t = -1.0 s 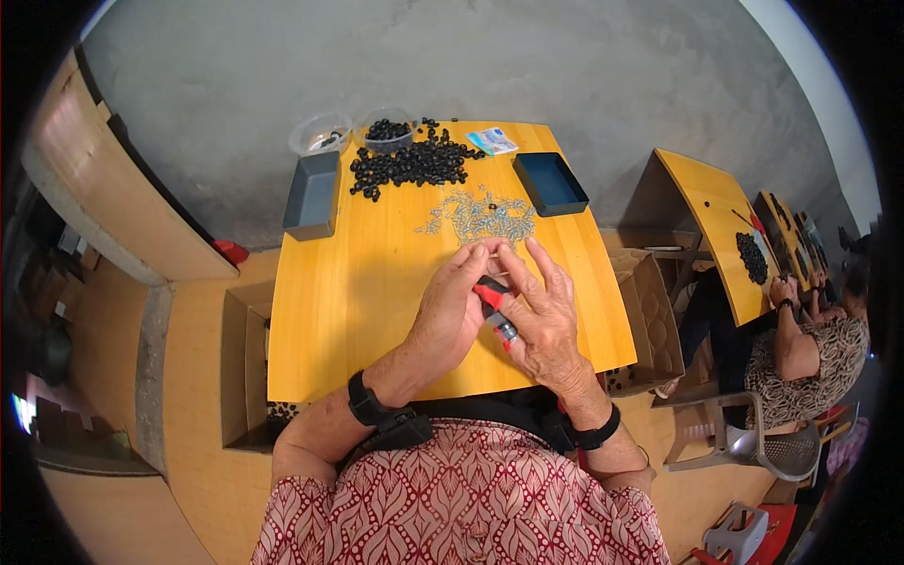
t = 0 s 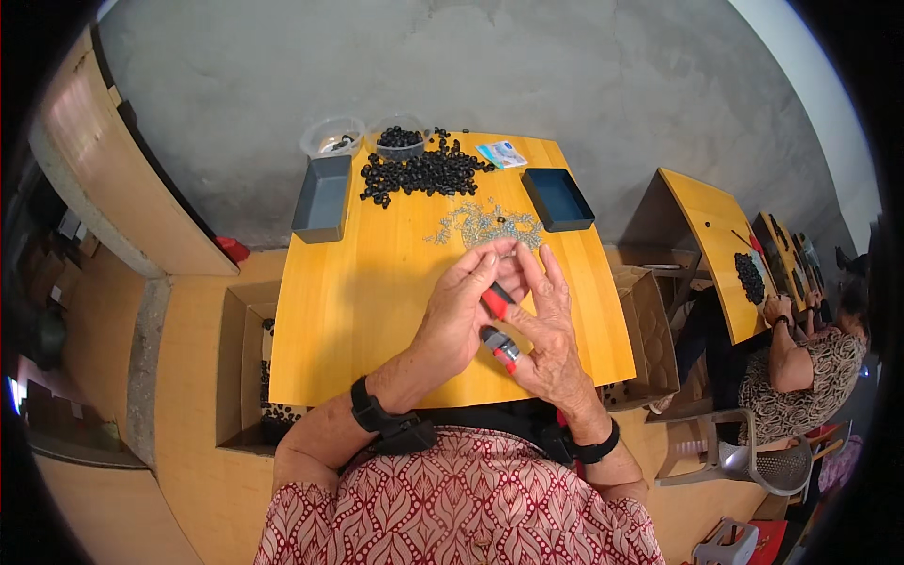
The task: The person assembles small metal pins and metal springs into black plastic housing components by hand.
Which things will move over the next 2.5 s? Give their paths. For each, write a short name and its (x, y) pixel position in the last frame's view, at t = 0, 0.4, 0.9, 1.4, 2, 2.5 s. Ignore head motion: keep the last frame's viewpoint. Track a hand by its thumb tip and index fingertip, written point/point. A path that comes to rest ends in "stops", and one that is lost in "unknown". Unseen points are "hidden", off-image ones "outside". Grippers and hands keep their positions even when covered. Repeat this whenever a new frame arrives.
left hand: (484, 251)/(508, 240) (479, 239)/(511, 238) (489, 253)/(515, 248) (485, 249)/(504, 243) (486, 240)/(485, 211) (497, 259)/(487, 222)
right hand: (497, 336)/(490, 306) (498, 325)/(493, 287) (493, 326)/(491, 293) (512, 310)/(499, 288) (469, 329)/(485, 261) (464, 357)/(472, 286)

